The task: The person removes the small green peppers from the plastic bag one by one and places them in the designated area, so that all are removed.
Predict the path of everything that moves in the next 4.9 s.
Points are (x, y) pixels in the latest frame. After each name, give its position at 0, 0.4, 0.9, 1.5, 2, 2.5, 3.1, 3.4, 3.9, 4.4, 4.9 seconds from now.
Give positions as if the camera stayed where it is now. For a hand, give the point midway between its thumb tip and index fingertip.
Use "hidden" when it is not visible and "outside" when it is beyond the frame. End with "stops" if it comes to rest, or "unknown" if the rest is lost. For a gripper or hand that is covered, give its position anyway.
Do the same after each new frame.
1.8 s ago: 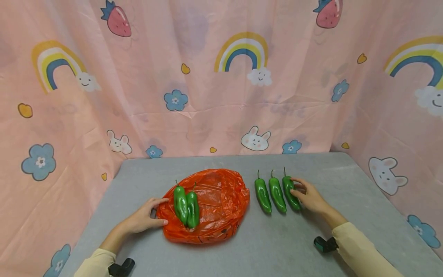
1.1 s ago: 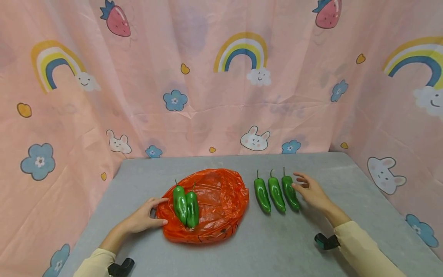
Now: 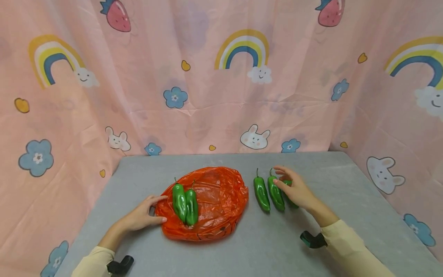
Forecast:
small green pepper: (192, 207) (192, 207) (192, 207) (192, 207) (192, 207) (192, 207) (191, 207) (192, 207) (197, 204) (202, 198) (209, 194)
right hand: (278, 173) (265, 177) (248, 182) (223, 189) (205, 197) (196, 201) (193, 204) (193, 207) (200, 205) (205, 193) (212, 187)

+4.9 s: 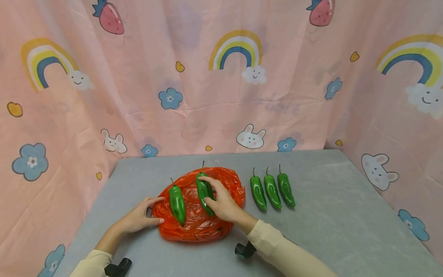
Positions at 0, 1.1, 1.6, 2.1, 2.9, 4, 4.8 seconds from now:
small green pepper: (206, 194) (223, 192) (233, 193) (244, 190) (263, 189) (286, 184) (298, 185)
right hand: (208, 187) (225, 186) (235, 187) (247, 184) (267, 182) (290, 175) (302, 176)

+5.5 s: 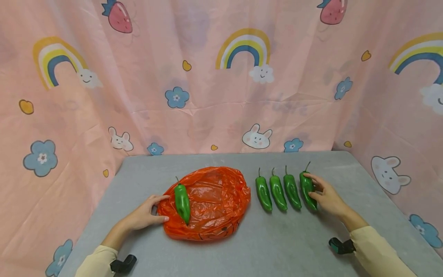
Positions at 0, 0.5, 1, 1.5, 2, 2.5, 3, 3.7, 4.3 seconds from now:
right hand: (311, 182) (311, 184) (311, 184) (309, 183) (312, 177) (302, 173) (286, 174) (257, 181) (229, 192)

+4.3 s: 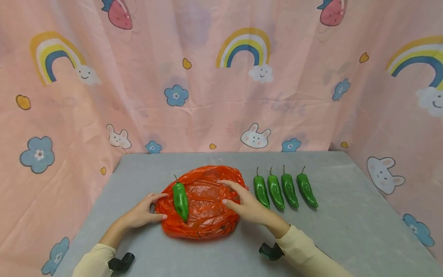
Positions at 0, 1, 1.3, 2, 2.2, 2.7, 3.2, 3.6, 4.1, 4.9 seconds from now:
small green pepper: (181, 201) (181, 201) (180, 202) (188, 195) (191, 194) (194, 190) (199, 186) (203, 189) (210, 189) (223, 192)
right hand: (227, 190) (187, 204) (184, 204) (191, 199) (195, 195) (197, 190) (201, 185) (208, 182) (210, 187) (223, 189)

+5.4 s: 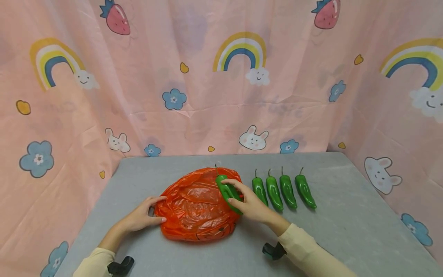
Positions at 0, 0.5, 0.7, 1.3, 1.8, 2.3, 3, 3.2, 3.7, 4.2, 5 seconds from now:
small green pepper: (229, 194) (239, 191) (244, 190) (260, 188) (276, 188) (289, 186) (305, 185) (311, 184) (320, 185) (324, 188) (322, 193)
right hand: (231, 190) (240, 187) (245, 185) (261, 181) (279, 180) (293, 177) (308, 175) (313, 175) (322, 177) (326, 181) (324, 186)

